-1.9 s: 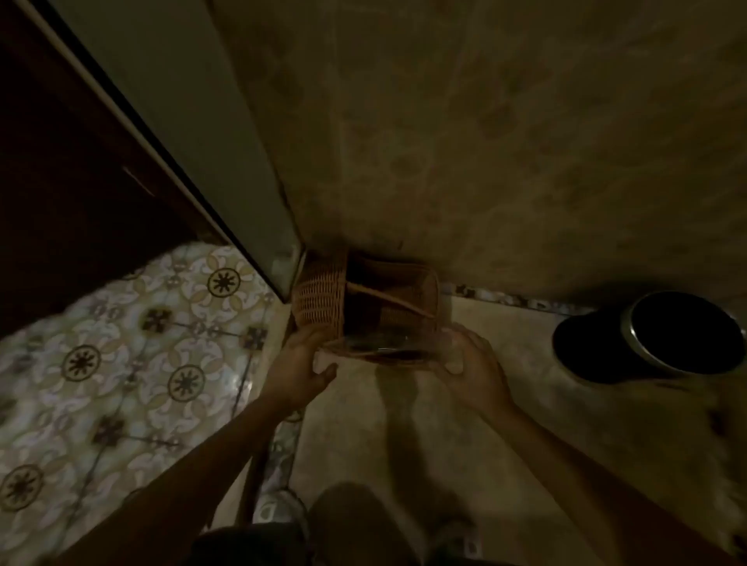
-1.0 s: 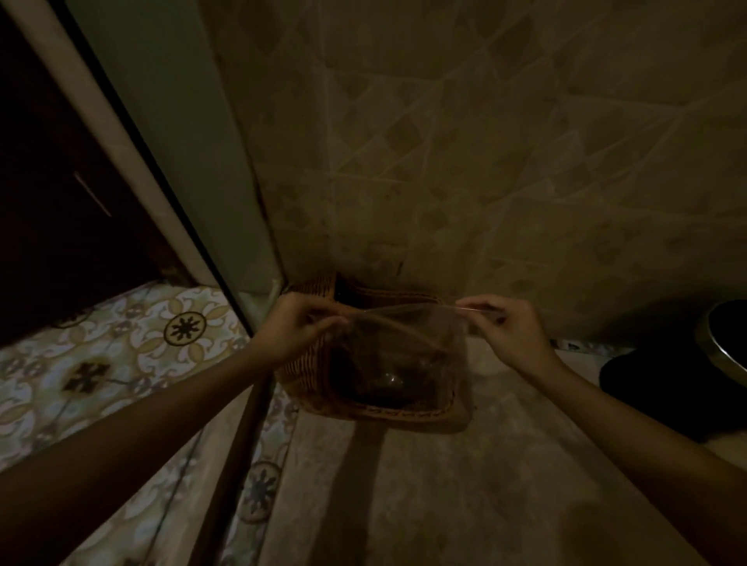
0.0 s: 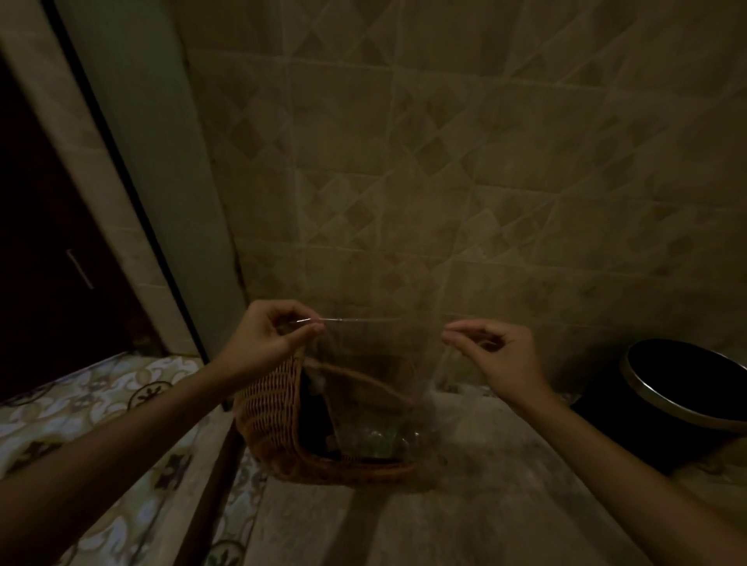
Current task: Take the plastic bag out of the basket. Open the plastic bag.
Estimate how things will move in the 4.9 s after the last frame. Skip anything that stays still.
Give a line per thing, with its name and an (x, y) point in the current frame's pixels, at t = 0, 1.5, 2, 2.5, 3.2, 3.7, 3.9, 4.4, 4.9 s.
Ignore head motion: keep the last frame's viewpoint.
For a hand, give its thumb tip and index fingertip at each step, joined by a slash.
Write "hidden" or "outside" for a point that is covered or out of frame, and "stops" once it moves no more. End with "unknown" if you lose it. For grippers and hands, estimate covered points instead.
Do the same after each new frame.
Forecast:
clear plastic bag: (378, 391) (399, 368) (390, 361) (346, 334) (354, 336) outside hidden hidden hidden
green glass cup: (383, 441) (392, 423) (398, 415) (323, 372) (342, 374) outside hidden hidden hidden
left hand: (320, 326)/(326, 322) (370, 303)/(351, 254) (349, 299)/(349, 294) (359, 255)/(359, 253) (382, 253)/(382, 245) outside unknown
right hand: (446, 338)/(445, 328) (437, 321)/(432, 319) (466, 297)/(454, 296) (424, 258)/(428, 232) (393, 250)/(387, 239) outside unknown

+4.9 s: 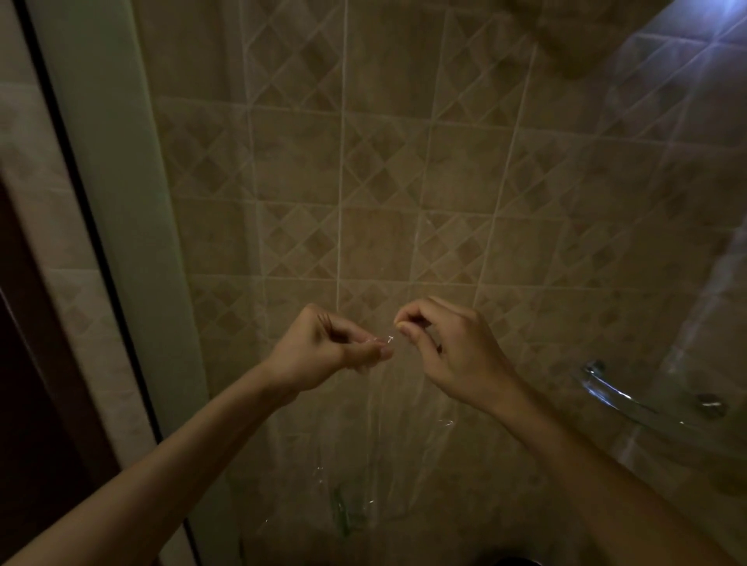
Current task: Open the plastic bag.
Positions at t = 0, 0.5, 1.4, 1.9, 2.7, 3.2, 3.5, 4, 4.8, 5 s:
clear plastic bag: (373, 441) (341, 442) (371, 444) (404, 434) (401, 428) (399, 423) (387, 424) (373, 414) (340, 418) (339, 421)
green glass cup: (353, 509) (314, 528) (358, 517) (395, 495) (383, 500) (383, 495) (359, 515) (350, 491) (307, 492) (310, 507)
left hand: (385, 352)/(381, 350) (362, 357)/(358, 359) (382, 367)/(381, 362) (416, 355)/(413, 353) (409, 343)/(409, 340) (399, 339)/(398, 334) (377, 339)/(378, 332) (370, 328)/(371, 323) (339, 327)/(342, 319) (334, 326)/(333, 316)
right hand: (408, 320)/(403, 322) (381, 354)/(394, 320) (428, 355)/(425, 356) (452, 352)/(459, 340) (466, 348)/(466, 346) (477, 346)/(482, 333) (475, 348)/(472, 343) (469, 343)/(468, 339) (433, 367)/(436, 351) (428, 358)/(435, 329)

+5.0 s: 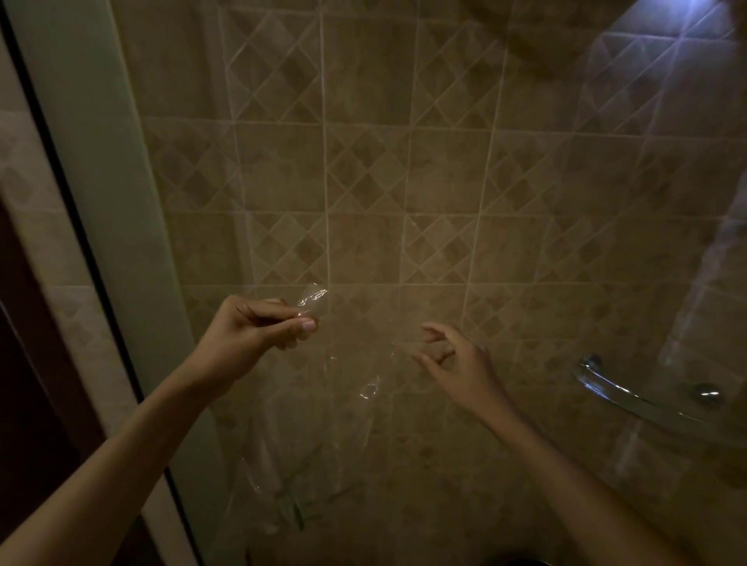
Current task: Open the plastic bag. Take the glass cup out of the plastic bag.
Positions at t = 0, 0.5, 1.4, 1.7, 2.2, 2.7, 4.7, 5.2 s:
clear plastic bag: (324, 420) (331, 414) (369, 402) (362, 398) (368, 359) (419, 326) (495, 418) (509, 437)
green glass cup: (296, 504) (316, 494) (358, 486) (328, 480) (327, 459) (379, 421) (397, 392) (427, 396)
left hand: (313, 327)/(314, 318) (307, 325)/(312, 318) (312, 312)/(319, 303) (331, 297)/(335, 289) (321, 242)/(326, 240) (289, 361)/(275, 361) (397, 389)/(404, 389) (413, 405)/(413, 404)
right hand: (413, 356)/(419, 328) (429, 336)/(426, 333) (488, 289)/(478, 287) (495, 329)/(484, 307) (346, 495)/(349, 414) (372, 447)/(390, 400) (443, 420)/(423, 398) unknown

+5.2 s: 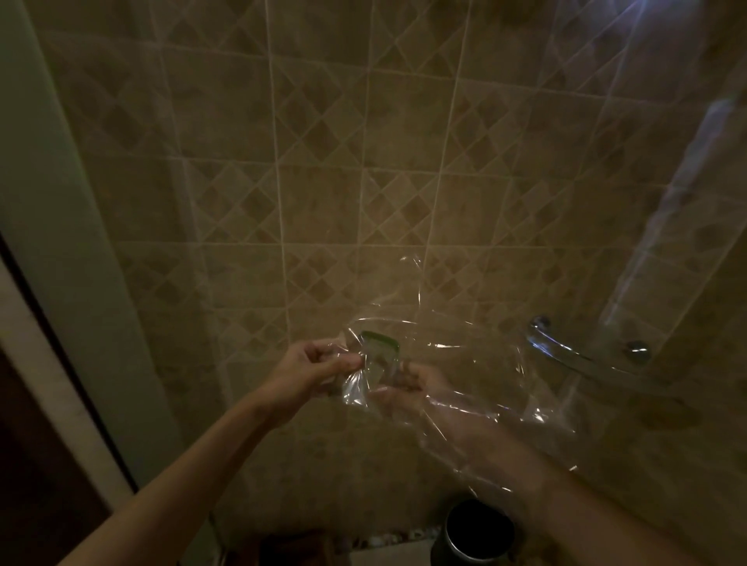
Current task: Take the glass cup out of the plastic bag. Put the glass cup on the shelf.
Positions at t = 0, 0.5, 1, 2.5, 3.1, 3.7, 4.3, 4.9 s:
clear plastic bag: (455, 391) (471, 385) (452, 356) (536, 408) (565, 427) (564, 405) (566, 426) (574, 419)
green glass cup: (378, 354) (407, 357) (479, 348) (624, 395) (645, 392) (638, 342) (629, 344) (619, 338)
left hand: (363, 362)/(364, 362) (362, 344)/(376, 346) (338, 339)/(350, 338) (474, 376)/(487, 382) (532, 382)/(539, 390) (549, 356)/(550, 363) (543, 389)/(551, 388) (560, 381)/(555, 384)

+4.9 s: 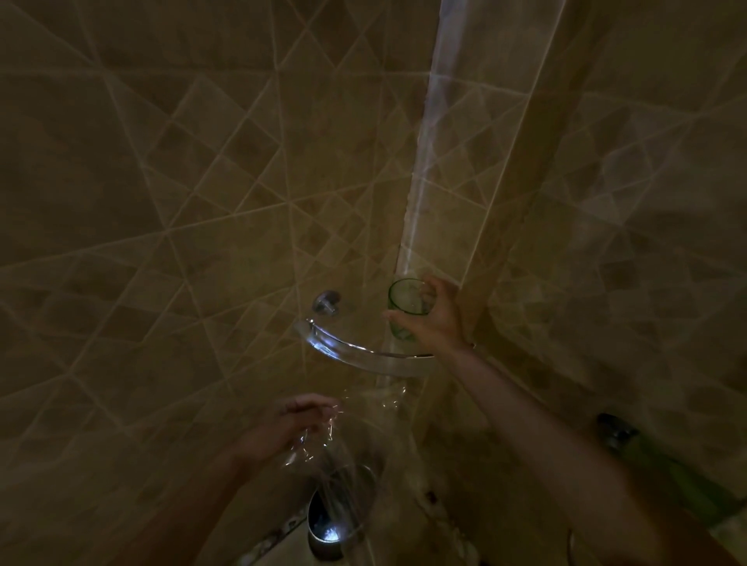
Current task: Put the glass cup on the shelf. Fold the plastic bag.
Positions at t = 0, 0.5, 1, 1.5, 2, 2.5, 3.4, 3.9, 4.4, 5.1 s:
clear plastic bag: (362, 467) (364, 466) (372, 460) (319, 495) outside outside (305, 517) (331, 488) (326, 497) (374, 482)
left hand: (337, 417)/(338, 410) (305, 408)/(320, 407) (275, 435)/(287, 395) (186, 412)/(197, 416) (204, 453)/(216, 437) (315, 453)/(319, 439) (258, 387)/(263, 372) (264, 361)/(265, 359) (327, 406)/(326, 359) (332, 386)/(330, 347)
right hand: (383, 314)/(420, 281) (405, 419)/(397, 374) (441, 374)/(436, 366) (437, 389)/(429, 383) (385, 430)/(372, 436) (366, 460)/(370, 418) (403, 452)/(401, 445) (430, 423)/(428, 425) (388, 395)/(377, 391) (463, 372)/(466, 343)

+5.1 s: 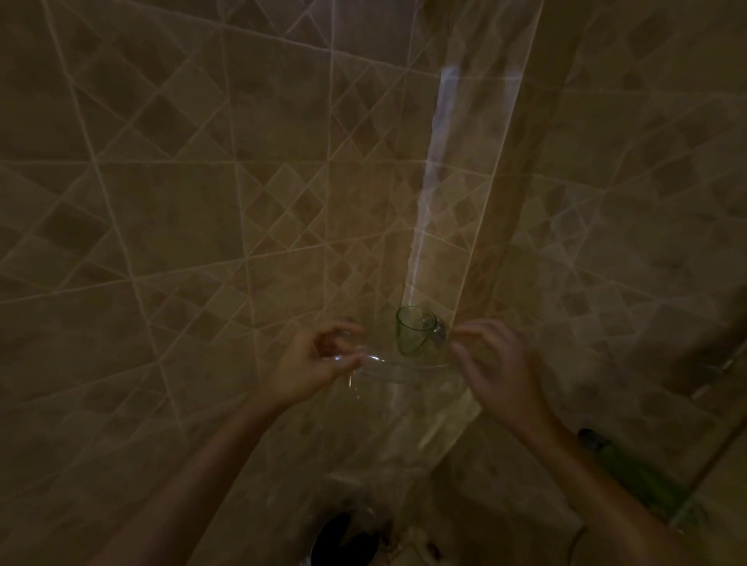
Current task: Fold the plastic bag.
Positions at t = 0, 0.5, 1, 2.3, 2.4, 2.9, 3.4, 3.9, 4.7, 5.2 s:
clear plastic bag: (391, 426) (391, 434) (406, 434) (380, 369) (377, 366) (365, 349) (380, 352) (381, 367) (406, 383) (406, 345)
left hand: (361, 360)/(360, 334) (388, 385)/(377, 330) (345, 408)/(351, 398) (336, 361)/(348, 356) (327, 349)/(340, 347) (308, 335)/(319, 328) (302, 324)/(317, 316) (288, 314)/(310, 305) (365, 379)/(369, 360) (366, 348)/(369, 335)
right hand: (451, 346)/(453, 327) (383, 358)/(379, 356) (424, 339)/(420, 333) (444, 403)/(437, 386) (439, 391)/(432, 383) (433, 353)/(424, 330) (454, 346)/(440, 327) (481, 332)/(470, 329) (437, 339)/(445, 312) (492, 317)/(510, 276)

